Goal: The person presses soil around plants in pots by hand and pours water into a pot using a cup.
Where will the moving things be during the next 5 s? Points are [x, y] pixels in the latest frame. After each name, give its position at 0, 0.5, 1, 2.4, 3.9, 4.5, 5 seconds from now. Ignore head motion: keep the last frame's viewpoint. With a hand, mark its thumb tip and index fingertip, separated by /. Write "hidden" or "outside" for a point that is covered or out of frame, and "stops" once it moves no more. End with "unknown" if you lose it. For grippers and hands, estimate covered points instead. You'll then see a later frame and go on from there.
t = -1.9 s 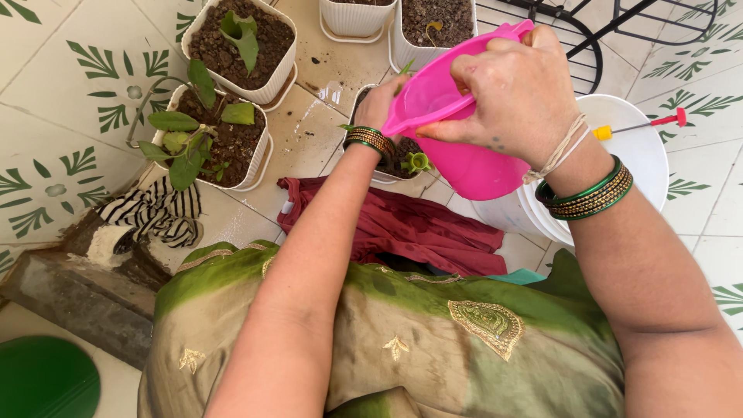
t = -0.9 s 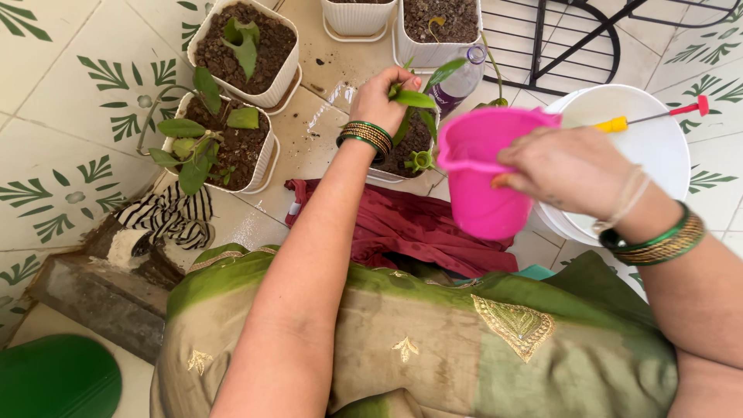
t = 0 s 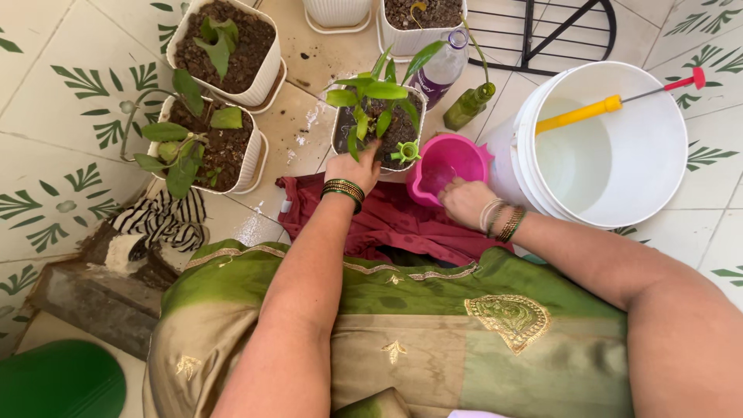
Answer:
left hand: [374, 161]/[374, 142] [365, 157]/[372, 134] [363, 156]/[374, 137] [382, 142]/[379, 144] [381, 139]/[378, 145] [383, 154]/[376, 147] [380, 152]/[375, 143]
right hand: [448, 205]/[449, 199] [446, 216]/[457, 194] [428, 152]/[436, 143] [409, 122]/[409, 120] [396, 133]/[398, 130] [399, 139]/[400, 135] [390, 137]/[392, 133]

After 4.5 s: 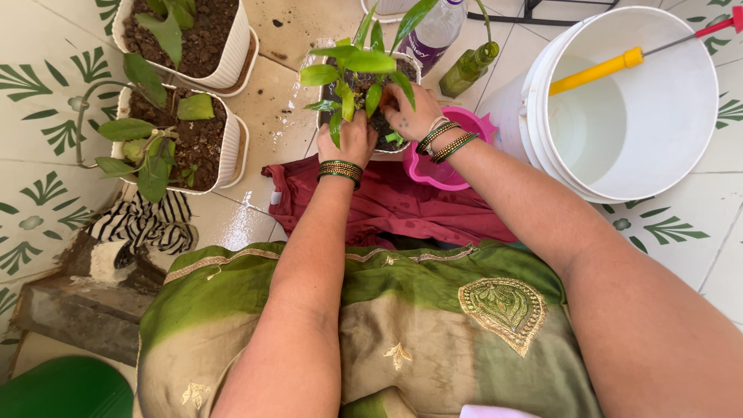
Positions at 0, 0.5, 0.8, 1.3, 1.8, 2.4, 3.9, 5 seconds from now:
left hand: [369, 128]/[361, 122] [366, 126]/[360, 117] [365, 127]/[362, 114] [356, 120]/[360, 118] [356, 121]/[359, 118] stops
right hand: [387, 111]/[387, 105] [376, 108]/[378, 103] [376, 107]/[382, 102] [381, 106]/[382, 103] [380, 104]/[381, 102] [379, 107]/[381, 105] stops

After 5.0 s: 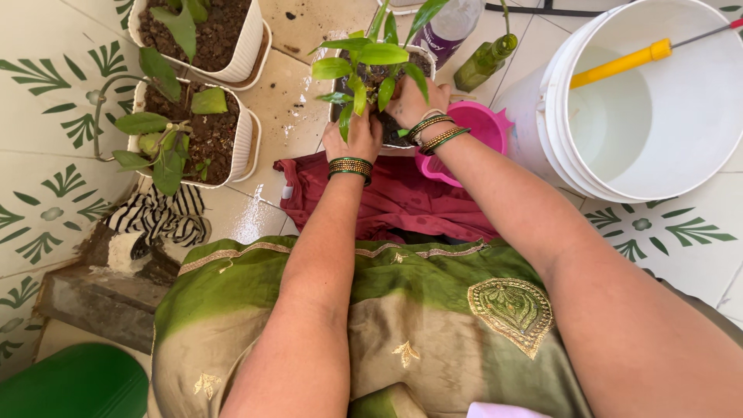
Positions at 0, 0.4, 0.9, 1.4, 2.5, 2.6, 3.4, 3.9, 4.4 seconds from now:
right hand: [387, 102]/[396, 101] [386, 102]/[399, 104] [386, 97]/[400, 101] [406, 87]/[409, 91] [431, 63]/[432, 64] [432, 60]/[433, 62] [400, 102]/[402, 93] [387, 97]/[399, 92] [402, 95]/[403, 88]

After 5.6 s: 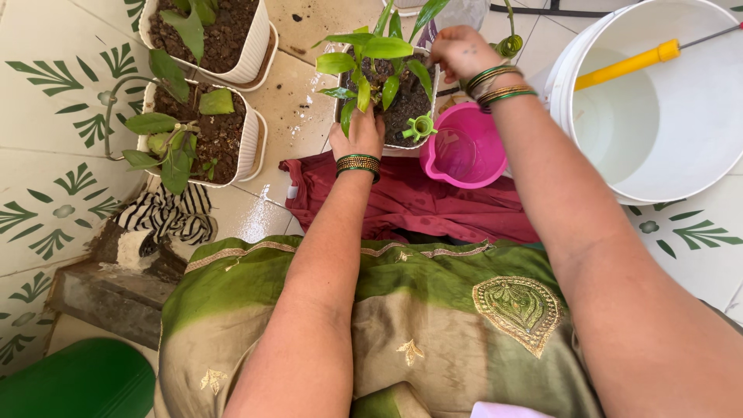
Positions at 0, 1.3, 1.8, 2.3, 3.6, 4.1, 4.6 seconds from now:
left hand: [378, 116]/[368, 109] [381, 106]/[369, 99] [383, 108]/[368, 102] [385, 109]/[371, 95] [380, 107]/[371, 90] [385, 100]/[367, 83] [386, 99]/[370, 87]
right hand: [432, 51]/[432, 58] [397, 93]/[392, 72] [395, 91]/[396, 72] [399, 94]/[395, 72] [404, 105]/[407, 101] [403, 112]/[407, 102] [400, 107]/[401, 96]

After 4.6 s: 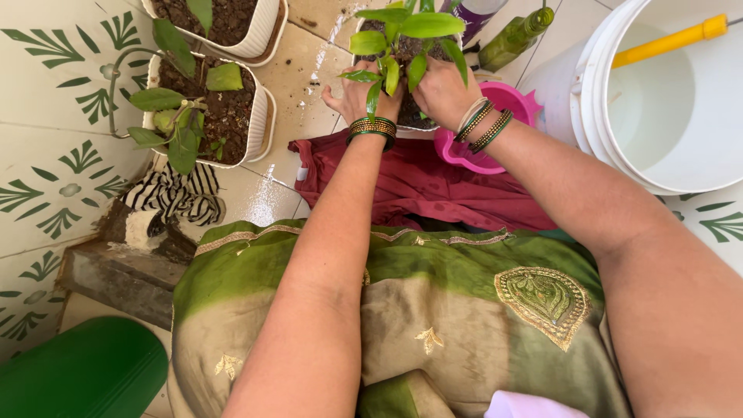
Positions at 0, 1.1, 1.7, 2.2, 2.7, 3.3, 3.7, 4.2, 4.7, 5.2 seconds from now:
small garden hand tool: [471, 50] [475, 49] [506, 37] [490, 45] [485, 56] stops
left hand: [401, 79]/[383, 66] [399, 81]/[383, 65] [402, 84]/[385, 71] [400, 82]/[382, 72] [387, 84]/[377, 61] [397, 95]/[383, 68] [393, 83]/[375, 61] [398, 82]/[377, 63] [392, 87]/[367, 65] [407, 83]/[391, 64]
right hand: [416, 88]/[417, 76] [485, 62]/[481, 56] [559, 6]/[551, 10] [524, 19]/[532, 15] [427, 83]/[416, 57] [429, 83]/[417, 65] [434, 93]/[425, 93] [425, 101]/[406, 75] [422, 97]/[419, 85] [435, 74]/[421, 49]

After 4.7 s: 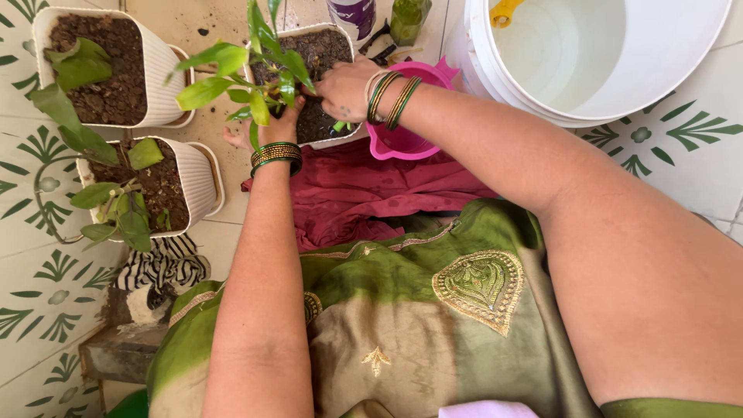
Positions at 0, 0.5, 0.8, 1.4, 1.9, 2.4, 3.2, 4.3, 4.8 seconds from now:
left hand: [302, 100]/[272, 87] [310, 93]/[289, 81] [310, 97]/[280, 86] [311, 97]/[267, 86] [310, 97]/[272, 87] [310, 95]/[276, 87] [312, 97]/[282, 89] [312, 98]/[283, 82] [312, 97]/[278, 83]
right hand: [326, 103]/[323, 90] [334, 74]/[311, 55] [334, 75]/[312, 60] [315, 65]/[309, 58] [320, 58]/[318, 54] [325, 71]/[310, 63] [311, 49]/[312, 32] [316, 67]/[302, 59] [318, 66]/[304, 52]

